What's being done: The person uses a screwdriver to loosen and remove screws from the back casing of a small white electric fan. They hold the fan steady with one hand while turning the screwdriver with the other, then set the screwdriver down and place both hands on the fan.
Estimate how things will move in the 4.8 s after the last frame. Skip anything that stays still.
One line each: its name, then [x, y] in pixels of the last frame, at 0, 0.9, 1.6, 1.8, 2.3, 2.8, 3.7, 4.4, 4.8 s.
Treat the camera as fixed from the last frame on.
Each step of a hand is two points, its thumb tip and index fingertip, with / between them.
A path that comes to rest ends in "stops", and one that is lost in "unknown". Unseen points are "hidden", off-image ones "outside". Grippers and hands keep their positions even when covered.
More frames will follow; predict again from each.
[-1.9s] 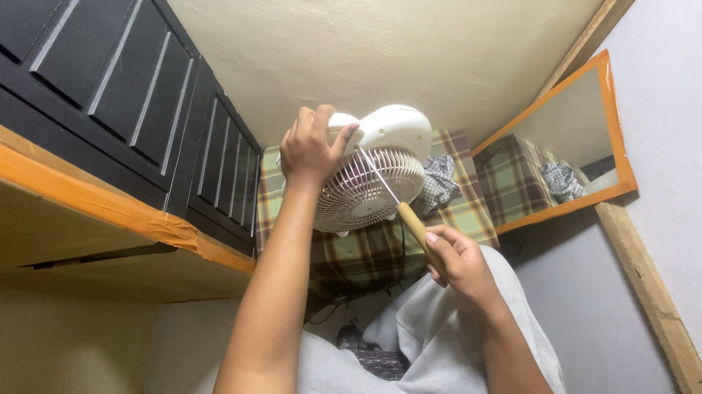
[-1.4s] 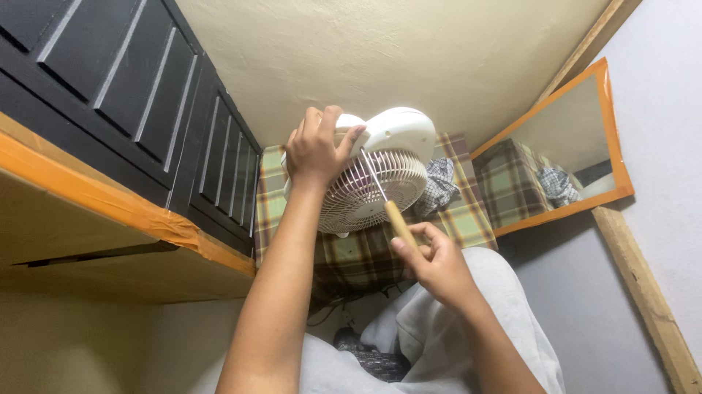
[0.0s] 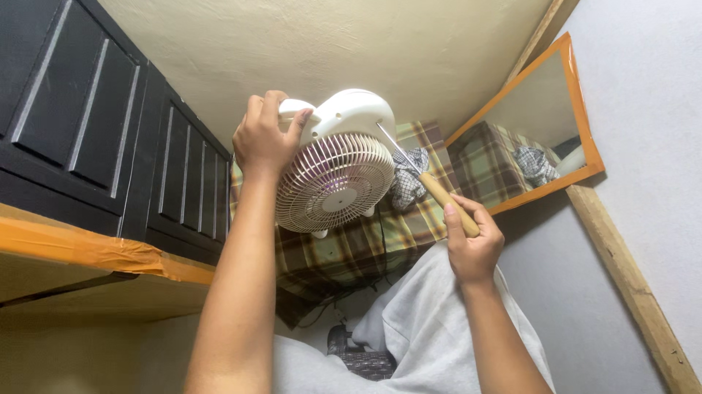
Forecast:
wooden-handled screwdriver: [429, 182] [412, 174] [412, 176] [407, 175] [420, 170] [424, 171] [361, 187] [344, 187] [342, 184]
left hand: [311, 110]/[285, 103] [309, 111]/[283, 104] [306, 113]/[282, 108] [306, 114]/[281, 109] [278, 100]/[284, 106] [265, 110]/[289, 109] [264, 119]/[287, 116] stops
right hand: [449, 206]/[452, 197] [418, 202]/[426, 196] [417, 199]/[428, 185] [423, 197]/[424, 190] [436, 194]/[447, 179] [435, 195]/[451, 187] [389, 223]/[406, 209] [364, 214]/[383, 208] [361, 211]/[382, 204]

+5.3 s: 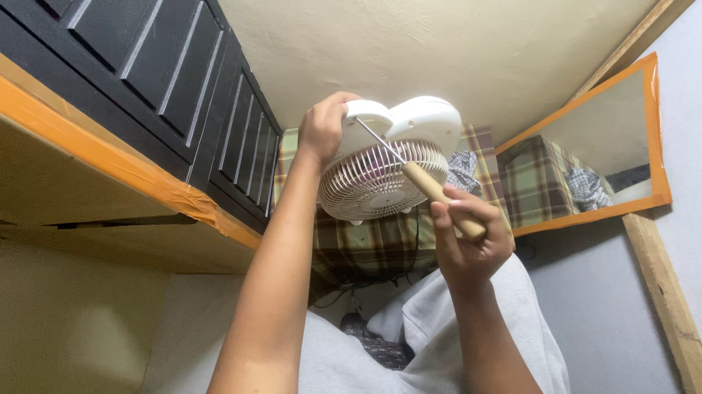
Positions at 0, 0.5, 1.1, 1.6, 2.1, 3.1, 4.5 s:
small white electric fan: [381, 163] [385, 160] [383, 155] [386, 156] [385, 156] [382, 137] [384, 134]
wooden-handled screwdriver: [420, 177] [483, 192] [472, 176] [471, 173] [467, 171] [451, 162] [452, 158]
left hand: [340, 107]/[360, 106] [365, 109]/[361, 95] [364, 105]/[358, 91] [365, 104]/[360, 92] stops
right hand: [438, 206]/[453, 204] [518, 213]/[539, 222] [497, 200]/[521, 207] [493, 203]/[518, 210] [486, 200]/[510, 207] [451, 177]/[465, 185] [452, 172]/[467, 183]

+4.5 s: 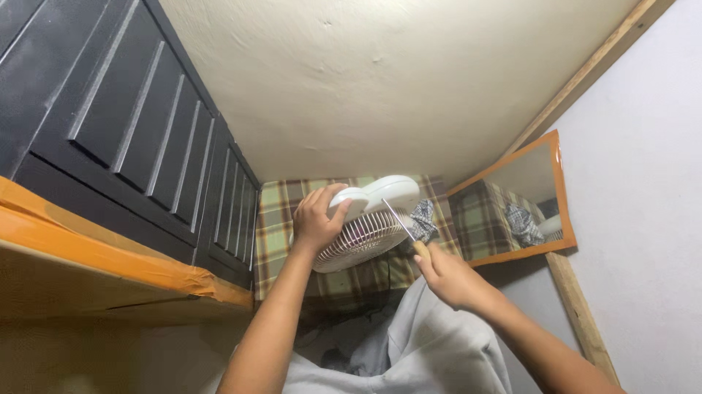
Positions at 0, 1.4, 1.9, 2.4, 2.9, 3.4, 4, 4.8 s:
right hand: [416, 254]/[427, 259] [410, 263]/[430, 252] [420, 245]/[421, 270] [424, 247]/[406, 259] [409, 250]/[412, 263] [405, 262]/[417, 269] [416, 255]/[414, 262] [415, 265]/[420, 263]

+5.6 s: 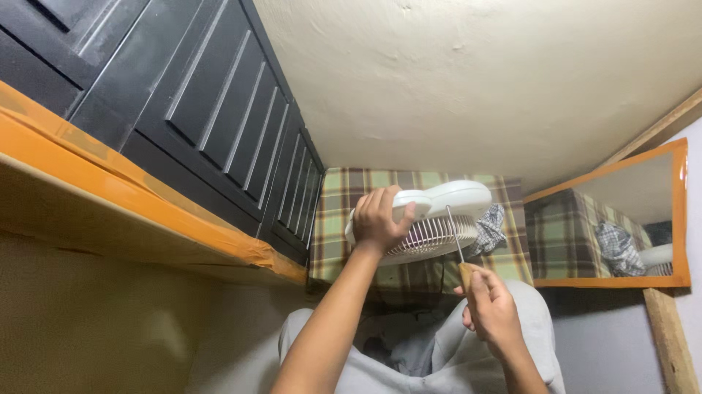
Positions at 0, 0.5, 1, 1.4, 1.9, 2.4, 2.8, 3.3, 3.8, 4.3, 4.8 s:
right hand: [478, 278]/[467, 272] [467, 281]/[461, 280] [461, 287]/[464, 284] [461, 286]/[463, 283] [452, 287]/[454, 286] [461, 289]/[464, 290] [458, 294]/[462, 289] [465, 291]/[461, 290] [471, 291]/[455, 290] [475, 290]/[453, 287] [476, 286]/[454, 286]

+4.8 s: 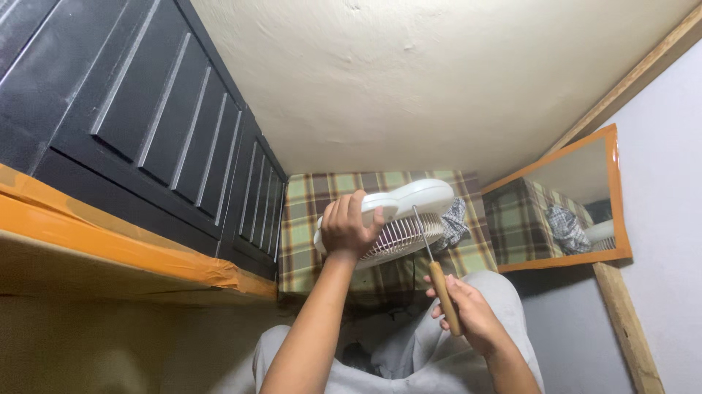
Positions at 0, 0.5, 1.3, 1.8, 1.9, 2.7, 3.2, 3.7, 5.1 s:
right hand: [450, 278]/[430, 281] [448, 276]/[433, 286] [442, 286]/[439, 290] [454, 278]/[440, 280] [455, 280]/[441, 279] [443, 280]/[437, 272] [440, 285]/[444, 281] [438, 287]/[450, 269] [439, 284]/[433, 284]

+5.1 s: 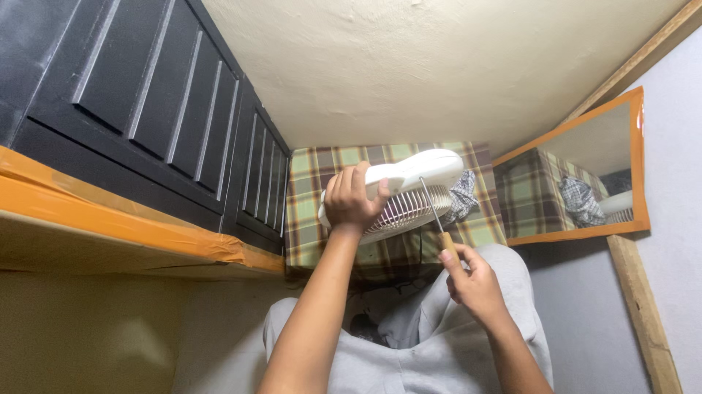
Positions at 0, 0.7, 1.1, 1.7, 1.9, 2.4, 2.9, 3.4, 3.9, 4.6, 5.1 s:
right hand: [445, 254]/[440, 254] [458, 249]/[441, 256] [447, 255]/[441, 257] [454, 252]/[438, 259] [453, 252]/[444, 245] stops

